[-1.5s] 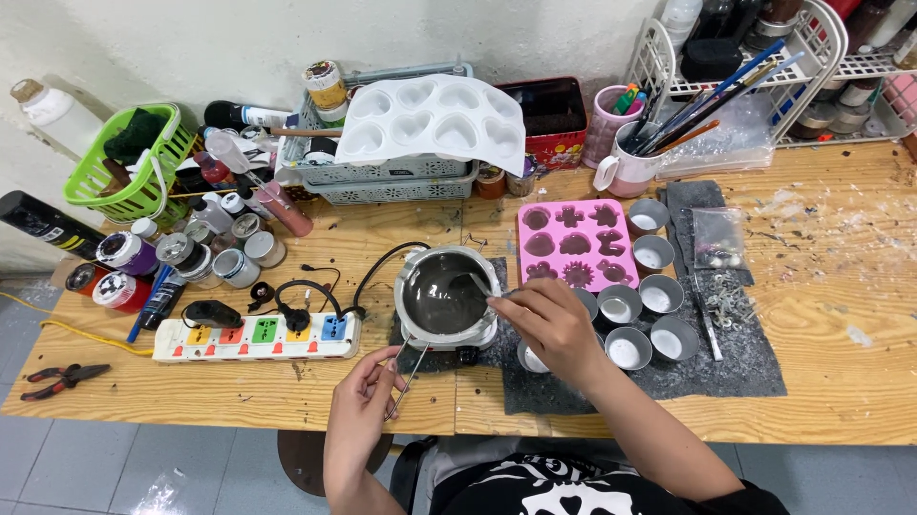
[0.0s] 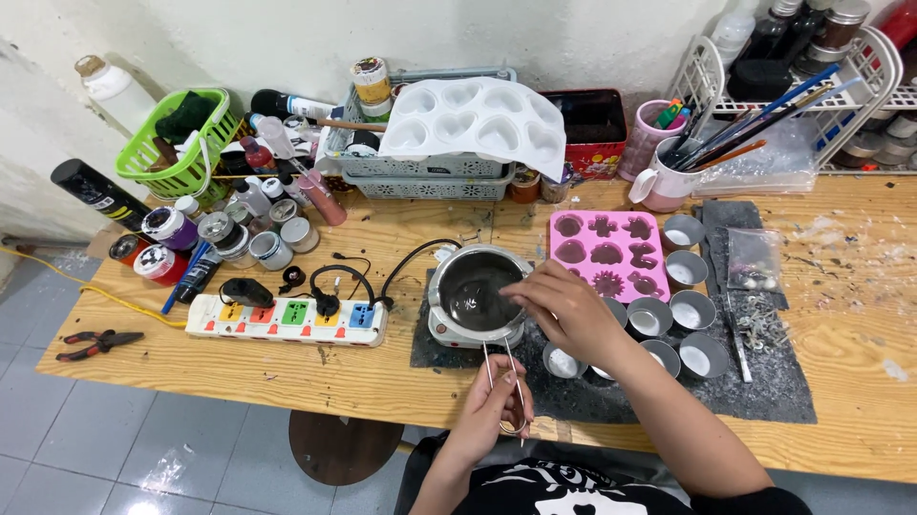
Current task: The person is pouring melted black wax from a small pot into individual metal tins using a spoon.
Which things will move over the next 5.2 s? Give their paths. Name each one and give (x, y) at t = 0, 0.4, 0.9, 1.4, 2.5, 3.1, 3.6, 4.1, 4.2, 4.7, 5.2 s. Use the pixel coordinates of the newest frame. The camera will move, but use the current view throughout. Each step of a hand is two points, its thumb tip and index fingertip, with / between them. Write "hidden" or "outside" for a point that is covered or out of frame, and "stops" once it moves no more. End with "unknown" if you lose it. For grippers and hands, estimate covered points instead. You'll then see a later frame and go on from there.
metal spoon: (507, 296) (505, 277) (521, 258) (507, 272) (504, 286) (512, 289) (517, 308) (525, 283) (528, 284) (518, 270) (524, 294)
left hand: (510, 370)/(522, 373) (510, 369)/(520, 369) (454, 361)/(482, 372) (481, 360)/(507, 369) (472, 368)/(494, 374) (449, 369)/(470, 367) (409, 355)/(403, 343) (398, 336)/(396, 333) (399, 337)/(397, 333) (403, 338)/(400, 336) (406, 347)/(404, 339)
right hand: (520, 302)/(508, 289) (535, 311)/(517, 291) (561, 285)/(544, 264) (533, 283)/(526, 272) (521, 315)/(510, 296) (536, 334)/(518, 311) (540, 331)/(532, 314) (538, 279)/(531, 272) (544, 273)/(533, 269) (540, 290)/(533, 274) (545, 284)/(534, 282)

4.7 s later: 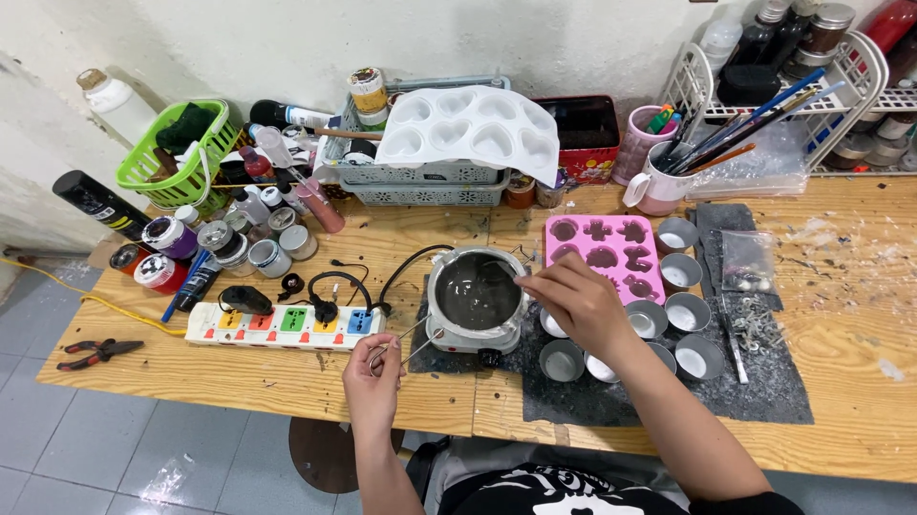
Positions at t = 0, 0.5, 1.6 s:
metal spoon: (509, 272) (517, 296) (486, 307)
left hand: (398, 342)/(395, 339) (401, 350)/(400, 343) (454, 378)/(485, 390)
right hand: (531, 291)/(523, 275) (536, 286)/(526, 284) (514, 344)/(500, 324)

